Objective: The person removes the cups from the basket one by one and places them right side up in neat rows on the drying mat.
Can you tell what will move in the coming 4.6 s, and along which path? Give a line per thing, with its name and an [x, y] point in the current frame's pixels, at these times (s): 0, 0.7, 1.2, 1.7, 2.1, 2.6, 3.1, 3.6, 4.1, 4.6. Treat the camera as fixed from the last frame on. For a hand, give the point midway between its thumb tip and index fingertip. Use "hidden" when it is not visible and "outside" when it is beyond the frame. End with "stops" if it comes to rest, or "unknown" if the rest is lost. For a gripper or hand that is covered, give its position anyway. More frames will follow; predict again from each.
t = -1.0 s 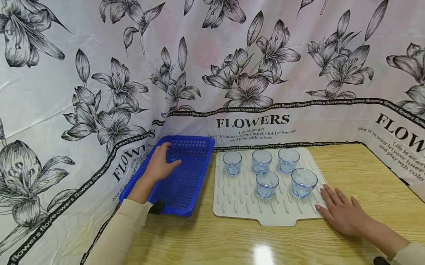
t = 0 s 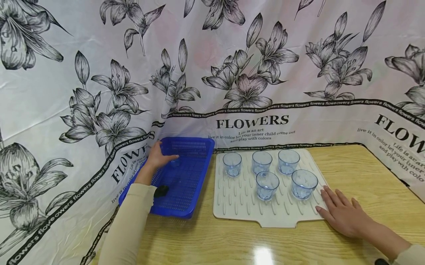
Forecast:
clear blue glass cup: [173, 160] [173, 160] [173, 160] [173, 160] [173, 160] [174, 154] [174, 152] [173, 150] [175, 149] [178, 150]
left hand: [173, 148] [173, 152] [173, 153] [174, 154] [177, 155] [178, 149] [177, 145] [177, 143] [179, 142] [182, 143]

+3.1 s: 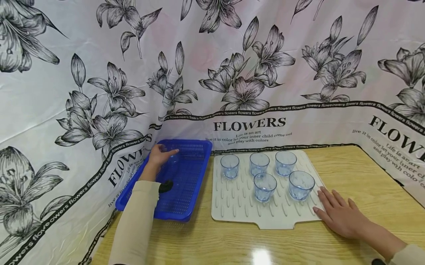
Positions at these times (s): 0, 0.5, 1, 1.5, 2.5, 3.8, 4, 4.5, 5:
clear blue glass cup: [171, 155] [170, 152] [172, 152] [175, 153] [179, 155] [197, 161] [200, 163] [212, 166] [222, 173]
left hand: [174, 147] [174, 145] [176, 145] [180, 146] [185, 149] [201, 156] [206, 158] [216, 161] [226, 169]

